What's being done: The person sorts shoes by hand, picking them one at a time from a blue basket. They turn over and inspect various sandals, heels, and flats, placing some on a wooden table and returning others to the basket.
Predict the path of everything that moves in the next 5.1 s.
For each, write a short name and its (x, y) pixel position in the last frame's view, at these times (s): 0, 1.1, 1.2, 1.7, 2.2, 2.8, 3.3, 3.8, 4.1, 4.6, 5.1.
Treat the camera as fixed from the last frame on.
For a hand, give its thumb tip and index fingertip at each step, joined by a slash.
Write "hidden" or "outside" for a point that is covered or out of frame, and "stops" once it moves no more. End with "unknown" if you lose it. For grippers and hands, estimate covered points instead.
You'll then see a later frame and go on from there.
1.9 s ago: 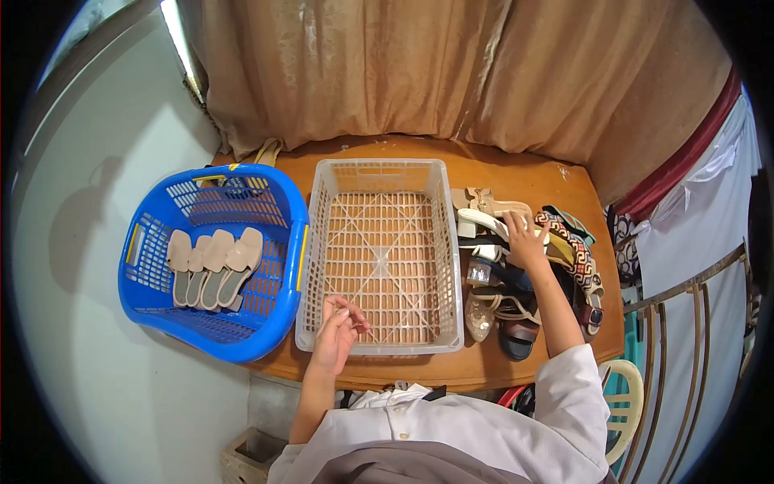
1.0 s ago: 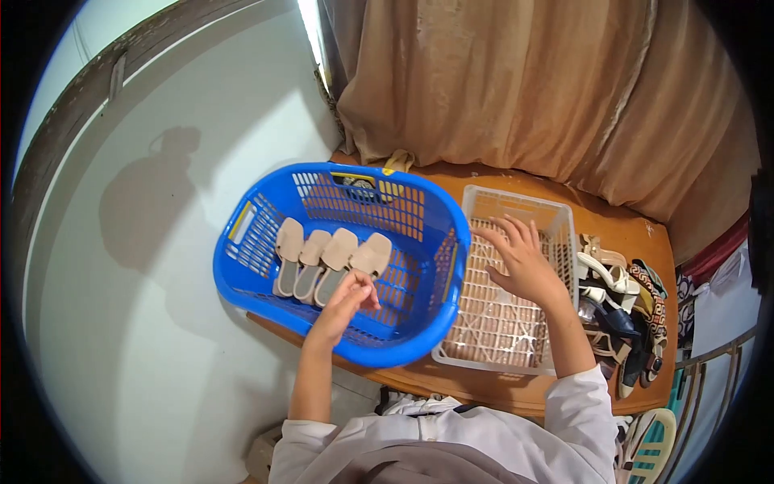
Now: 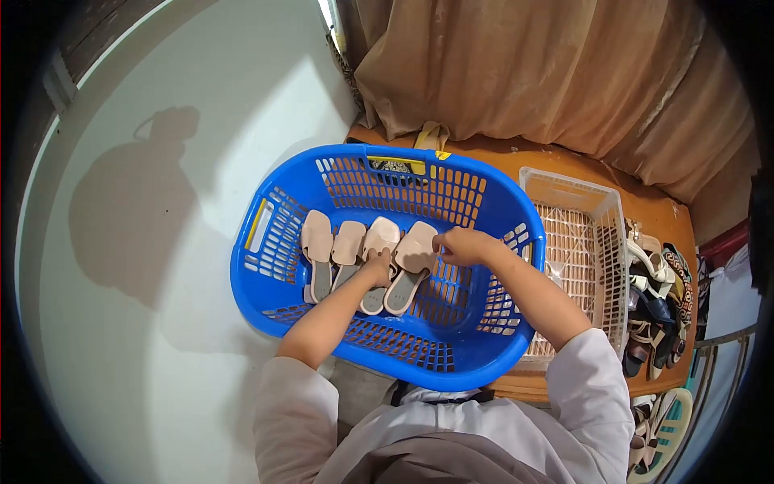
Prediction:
beige slide sandal with grey insole: (379, 259) (429, 233) (425, 240) (425, 250) (427, 247) (419, 244) (416, 245) (417, 248) (437, 245) (464, 269) (462, 296)
beige slide sandal with grey insole: (411, 265) (411, 265) (411, 265) (411, 265) (411, 265) (411, 265) (411, 265) (411, 265) (411, 265) (411, 267) (418, 248)
left hand: (389, 289)/(386, 255) (418, 235)/(393, 193) (421, 240)/(396, 192) (408, 262)/(402, 201) (409, 249)/(401, 210) (404, 224)/(390, 192) (400, 235)/(389, 206) (408, 222)/(393, 201) (429, 264)/(390, 234) (411, 285)/(387, 242) (426, 261)/(394, 222)
right hand: (446, 258)/(438, 249) (440, 236)/(441, 197) (437, 242)/(437, 202) (441, 252)/(435, 208) (442, 240)/(429, 198) (442, 219)/(447, 185) (437, 222)/(444, 198) (440, 222)/(442, 205) (459, 224)/(457, 189) (475, 258)/(479, 233) (435, 247)/(443, 190)

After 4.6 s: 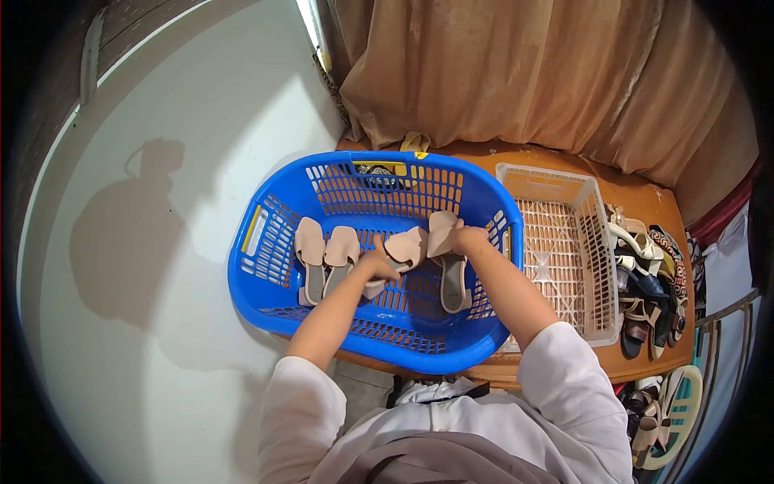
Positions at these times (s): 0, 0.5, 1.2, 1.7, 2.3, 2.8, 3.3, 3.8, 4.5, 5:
beige slide sandal with grey insole: (449, 259) (445, 275) (445, 275) (445, 275) (445, 275) (445, 275) (445, 275) (445, 275) (440, 262) (363, 250)
beige slide sandal with grey insole: (398, 258) (399, 231) (407, 219) (398, 210) (389, 223) (388, 231) (384, 225) (374, 199) (414, 154) (398, 208)
left hand: (400, 279)/(376, 242) (411, 249)/(379, 216) (422, 250)/(391, 212) (400, 224)/(374, 199) (378, 219)/(370, 207) (378, 228)/(373, 220) (383, 218)/(379, 208) (387, 213)/(378, 205) (455, 287)/(437, 273) (367, 246)/(378, 252)
right hand: (459, 250)/(462, 228) (419, 239)/(423, 186) (423, 235)/(429, 195) (426, 212)/(414, 187) (415, 212)/(404, 190) (412, 217)/(397, 195) (416, 204)/(412, 171) (407, 246)/(427, 196) (431, 202)/(448, 169) (426, 204)/(427, 173)

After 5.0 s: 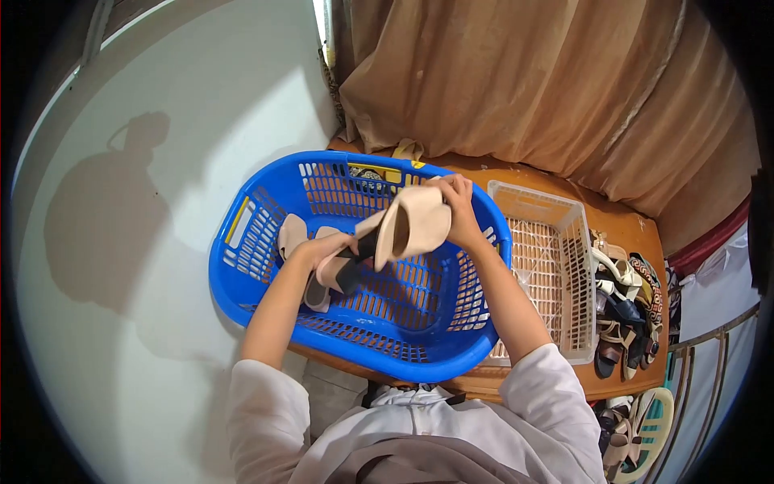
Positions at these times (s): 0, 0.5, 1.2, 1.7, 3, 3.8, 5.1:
beige slide sandal with grey insole: (353, 254) (354, 262) (363, 242) (330, 257) hidden hidden (660, 309)
beige slide sandal with grey insole: (414, 221) (386, 259) (400, 245) (368, 255) (637, 282) (666, 323) (656, 329)
left hand: (356, 251)/(365, 257) (365, 230)/(380, 245) (364, 249)/(404, 243) (338, 248)/(380, 239) (591, 304)/(574, 272) (622, 341)/(617, 323) (631, 314)/(628, 312)
right hand: (422, 215)/(427, 184) (400, 229)/(379, 219) (395, 205)/(393, 156) (394, 191)/(372, 175) (598, 315)/(597, 269) (651, 340)/(647, 314) (645, 324)/(637, 324)

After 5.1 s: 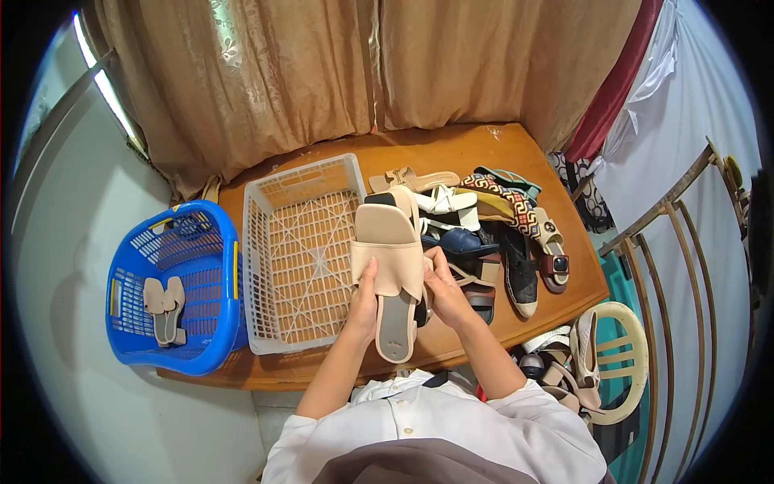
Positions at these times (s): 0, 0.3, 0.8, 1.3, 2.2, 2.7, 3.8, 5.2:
beige slide sandal with grey insole: (409, 236) (411, 232) (416, 230) (431, 210) (527, 228) (516, 227) (506, 256) (506, 256)
beige slide sandal with grey insole: (388, 273) (381, 266) (390, 269) (419, 271) (510, 238) (500, 236) (490, 276) (490, 276)
beige block-heel sandal: (173, 307) (173, 307) (173, 307) (173, 307) (173, 307) (173, 307) (173, 307) (201, 245)
left hand: (371, 260)/(391, 255) (360, 251)/(387, 246) (380, 256)/(391, 249) (409, 265)/(401, 252) (384, 266)/(379, 259) (384, 270)/(384, 268) (151, 319)/(152, 317) (173, 287)/(172, 281)
right hand: (424, 262)/(419, 264) (423, 261)/(423, 261) (426, 297)/(419, 244) (417, 299)/(433, 257) (523, 258)/(539, 240) (507, 269)/(527, 225) (223, 279)/(213, 273) (169, 278)/(173, 264)

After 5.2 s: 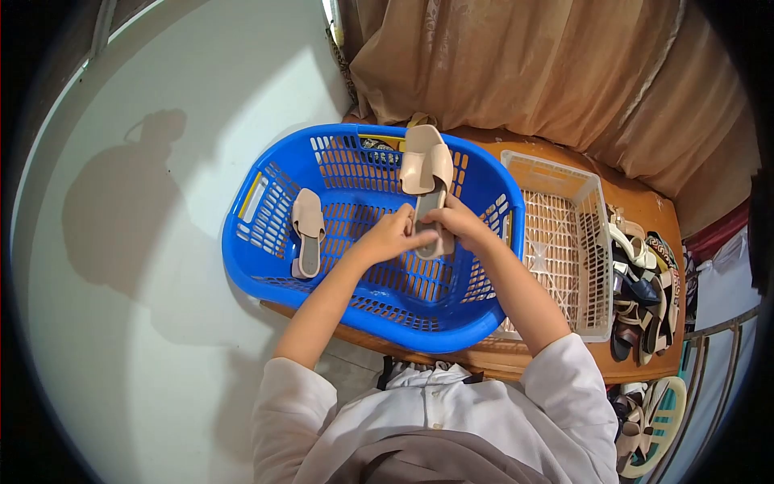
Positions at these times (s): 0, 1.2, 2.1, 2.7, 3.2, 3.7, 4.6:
beige block-heel sandal: (427, 186) (405, 210) (404, 217) (408, 225) (411, 223) (410, 217) (411, 204)
left hand: (427, 232)/(412, 220) (394, 230)/(385, 179) (392, 218)/(392, 189) (388, 222)/(376, 194) (390, 218)/(384, 197) (401, 211)/(380, 182) (397, 202)/(385, 189)
right hand: (424, 217)/(422, 200) (410, 225)/(413, 222) (419, 224)/(415, 183) (417, 215)/(426, 184) (430, 209)/(427, 174) (427, 212)/(429, 170) (411, 213)/(421, 169)

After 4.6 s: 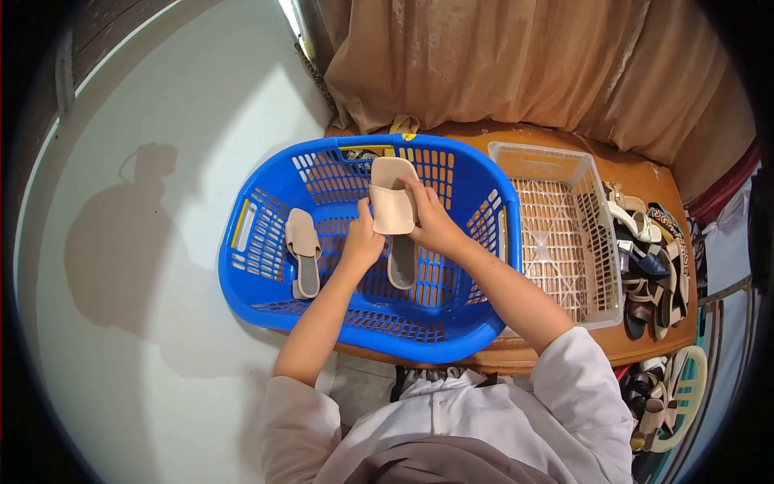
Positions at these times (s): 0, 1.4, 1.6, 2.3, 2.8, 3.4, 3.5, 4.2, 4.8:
beige block-heel sandal: (395, 218) (359, 225) (384, 231) (404, 272) (427, 284) stops
beige block-heel sandal: (304, 249) (304, 249) (304, 249) (311, 244) (323, 247) (382, 193) (381, 189) (370, 207) (393, 221)
left hand: (385, 214)/(372, 201) (368, 206)/(374, 207) (367, 234)/(356, 229) (334, 272)/(323, 272) (334, 247)/(334, 242) (398, 229)/(394, 216) (396, 221)/(390, 210) (381, 205)/(364, 172) (388, 219)/(375, 183)
right hand: (400, 223)/(404, 177) (387, 230)/(394, 234) (410, 232)/(413, 236) (443, 260)/(446, 259) (443, 233)/(446, 223) (397, 212)/(400, 194) (398, 211)/(398, 193) (402, 213)/(400, 200) (407, 201)/(419, 182)

